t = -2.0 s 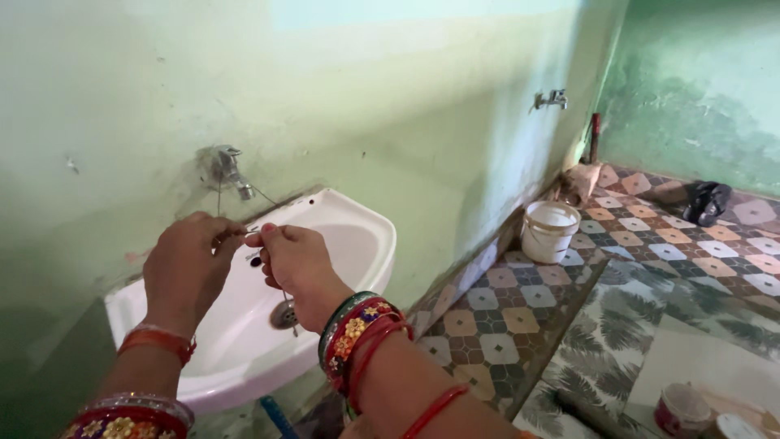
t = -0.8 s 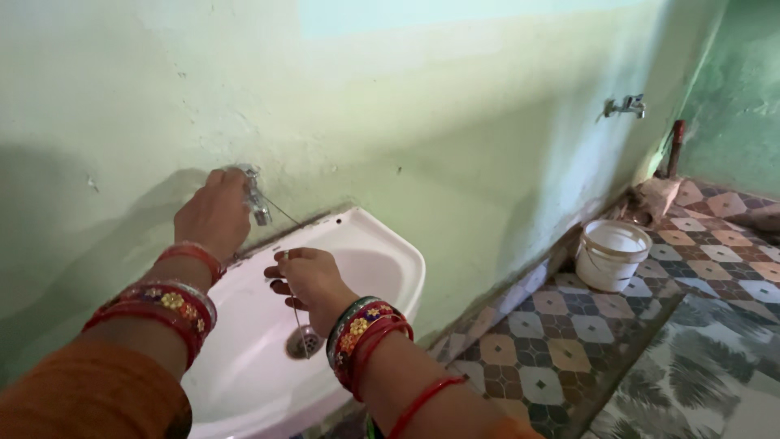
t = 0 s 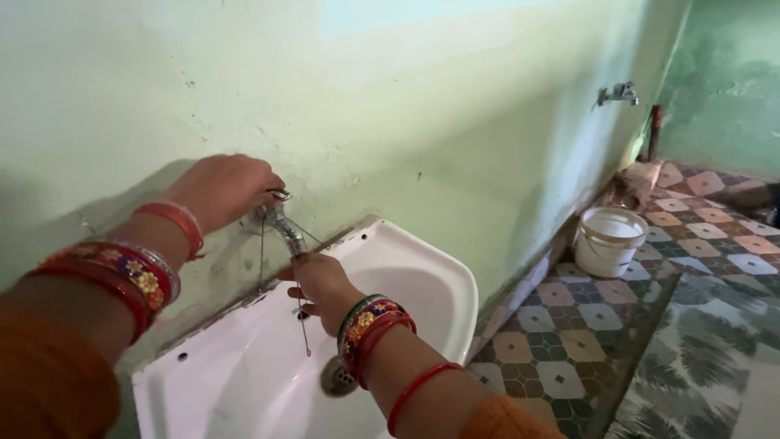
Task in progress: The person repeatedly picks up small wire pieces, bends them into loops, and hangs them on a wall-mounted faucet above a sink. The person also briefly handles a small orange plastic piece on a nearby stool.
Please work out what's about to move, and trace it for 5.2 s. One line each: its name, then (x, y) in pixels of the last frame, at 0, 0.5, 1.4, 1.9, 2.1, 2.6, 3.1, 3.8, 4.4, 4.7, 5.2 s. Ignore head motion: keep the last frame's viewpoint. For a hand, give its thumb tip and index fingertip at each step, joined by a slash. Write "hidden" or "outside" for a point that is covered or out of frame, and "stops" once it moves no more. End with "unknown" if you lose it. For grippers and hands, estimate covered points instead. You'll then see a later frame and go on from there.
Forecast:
V-shaped steel wire with looped ends: (294, 276) (292, 266) (300, 256) (305, 256) (305, 251) (276, 277) (268, 289) (261, 292) (255, 209) (242, 200) (223, 161)
left hand: (269, 201)/(268, 202) (287, 191)/(269, 174) (292, 250)/(301, 272) (300, 248)/(306, 265) (281, 271)/(285, 289) (243, 249)/(240, 250) (292, 194)/(292, 190) (255, 172)/(275, 201) (233, 219)/(244, 219) (227, 209)/(234, 206) (218, 185)/(222, 184)
right hand: (297, 261)/(287, 262) (289, 267)/(278, 264) (315, 258)/(308, 261) (316, 258)/(312, 257) (330, 244)/(325, 246) (283, 284)/(282, 274) (287, 293)/(274, 280) (272, 295)/(263, 286) (274, 218)/(264, 211) (270, 205)/(273, 185) (277, 260)/(280, 212)

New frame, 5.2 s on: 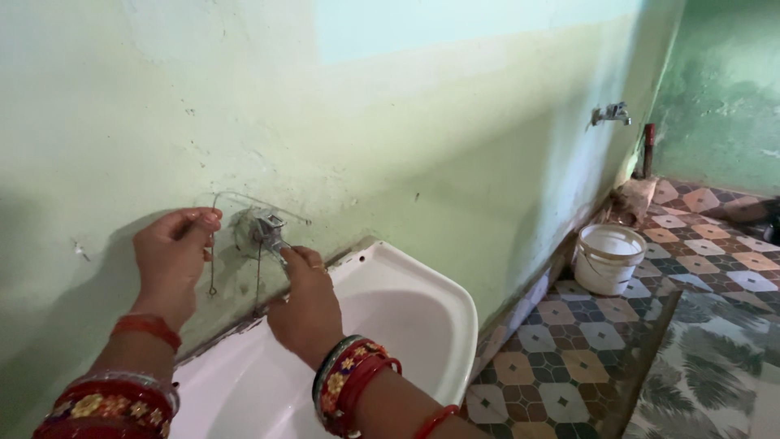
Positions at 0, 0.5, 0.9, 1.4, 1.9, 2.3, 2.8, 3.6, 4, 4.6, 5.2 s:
V-shaped steel wire with looped ends: (222, 195) (248, 233) (260, 254) stops
left hand: (213, 218)/(218, 217) (236, 248)/(239, 248) (233, 261)/(234, 257) (235, 262)/(239, 259) (267, 273)/(268, 267) (266, 276)/(266, 272) (262, 279)/(265, 273) (254, 270)/(259, 263) (255, 247)/(261, 240) (234, 281)/(235, 272) (212, 301)/(209, 296)
right hand: (277, 299)/(280, 247) (291, 323)/(278, 256) (295, 321)/(275, 255) (287, 302)/(275, 253) (279, 273)/(277, 271) (277, 273)/(276, 274) (275, 276)/(273, 274) (276, 267)/(273, 264) (283, 262)/(277, 251) (252, 274)/(252, 269) (223, 295)/(232, 287)

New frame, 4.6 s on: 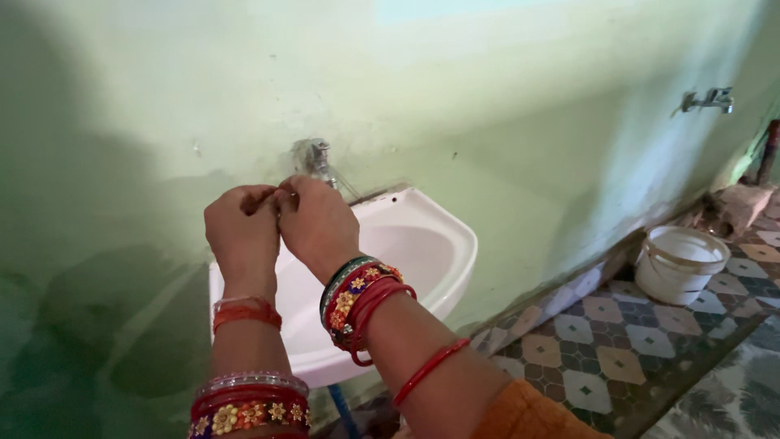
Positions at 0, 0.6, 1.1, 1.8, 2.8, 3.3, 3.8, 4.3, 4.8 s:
left hand: (272, 198)/(274, 193) (255, 210)/(254, 206) (258, 232)/(260, 226) (256, 234)/(258, 230) (262, 248)/(266, 245) (265, 249)/(269, 245) (262, 248)/(266, 246) (262, 247)/(266, 242) (268, 244)/(276, 238)
right hand: (284, 193)/(287, 193) (261, 204)/(270, 203) (263, 229)/(273, 228) (260, 234)/(272, 233) (264, 247)/(274, 244) (267, 249)/(277, 247) (262, 251)/(273, 247) (263, 247)/(272, 246) (280, 243)/(284, 237)

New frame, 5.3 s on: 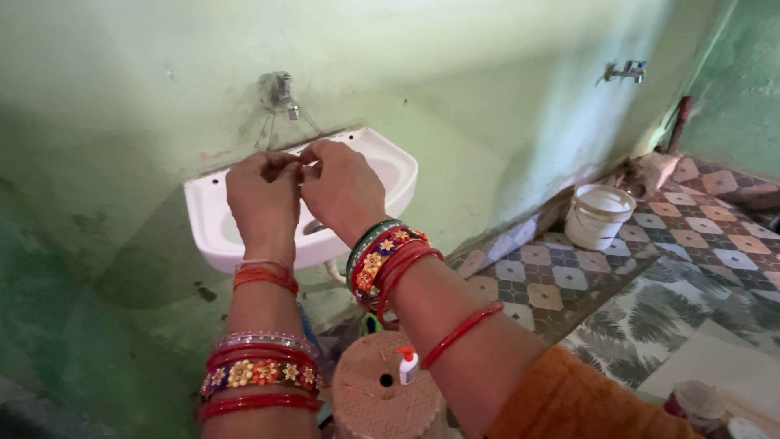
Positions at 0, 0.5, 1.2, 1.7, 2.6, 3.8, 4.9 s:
left hand: (291, 166)/(293, 161) (294, 167)/(298, 162) (297, 179)/(299, 176) (296, 183)/(299, 179) (285, 191)/(288, 188) (281, 199)/(287, 197) (290, 184)/(292, 184)
right hand: (309, 167)/(307, 159) (311, 171)/(308, 162) (312, 183)/(307, 175) (313, 188)/(310, 181) (297, 194)/(298, 186) (293, 203)/(296, 196) (302, 197)/(301, 184)

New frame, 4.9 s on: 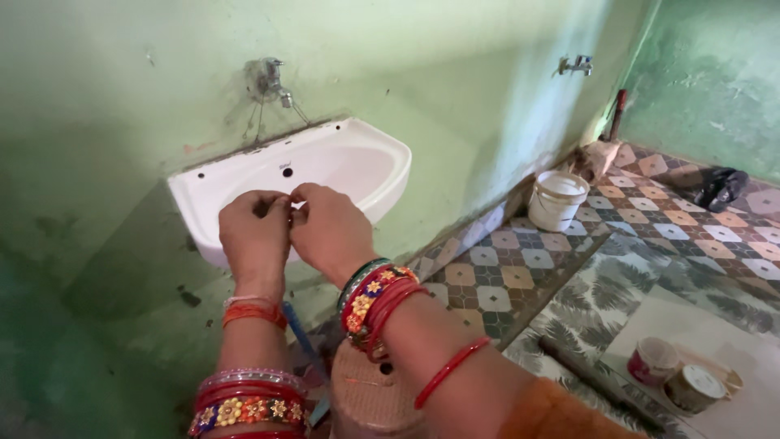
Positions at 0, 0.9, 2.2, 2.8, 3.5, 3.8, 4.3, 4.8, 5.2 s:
thin wire with orange plastic tips: (372, 383) (372, 383) (372, 383) (372, 383) (372, 383) (349, 371) (350, 360) stops
left hand: (283, 199)/(284, 199) (276, 209)/(282, 213) (287, 161)/(277, 149) (308, 254)/(304, 233) (324, 342)/(321, 328) (334, 361)/(331, 350) (339, 369)/(338, 362) (339, 374)/(337, 369) (330, 370)/(330, 365)
right hand: (299, 213)/(295, 199) (300, 231)/(289, 212) (303, 212)/(301, 164) (323, 267)/(311, 246) (340, 362)/(325, 349) (344, 377)/(336, 358) (354, 377)/(354, 351) (344, 365)/(351, 350) (345, 374)/(349, 352)

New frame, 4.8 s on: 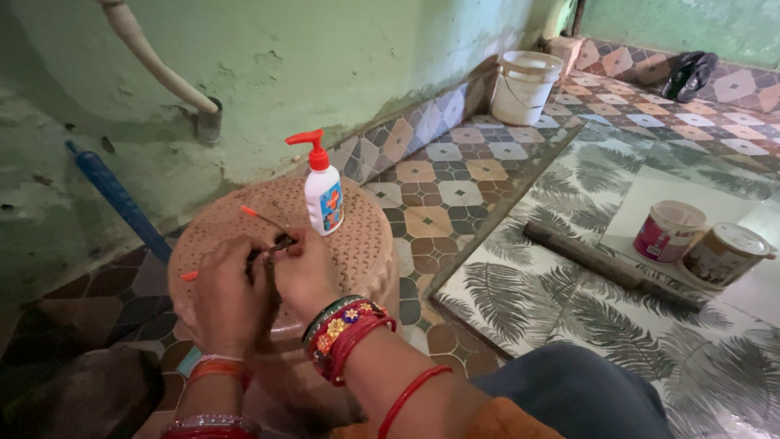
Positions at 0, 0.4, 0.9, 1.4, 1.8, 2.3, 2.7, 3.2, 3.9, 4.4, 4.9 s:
V-shaped steel wire with looped ends: (273, 250) (268, 249) (260, 257) (256, 241) (246, 233) (183, 151) (140, 20) outside outside outside outside
left hand: (265, 255)/(262, 249) (250, 250)/(248, 243) (248, 255)/(243, 246) (247, 251)/(243, 246) (238, 245)/(233, 242) (175, 167)/(165, 170) (132, 23)/(133, 40) outside outside outside outside
right hand: (281, 254)/(291, 236) (280, 262)/(285, 233) (278, 258)/(282, 234) (250, 243)/(268, 232) (244, 229)/(246, 232) (185, 143)/(185, 158) outside/(133, 22) outside outside outside outside

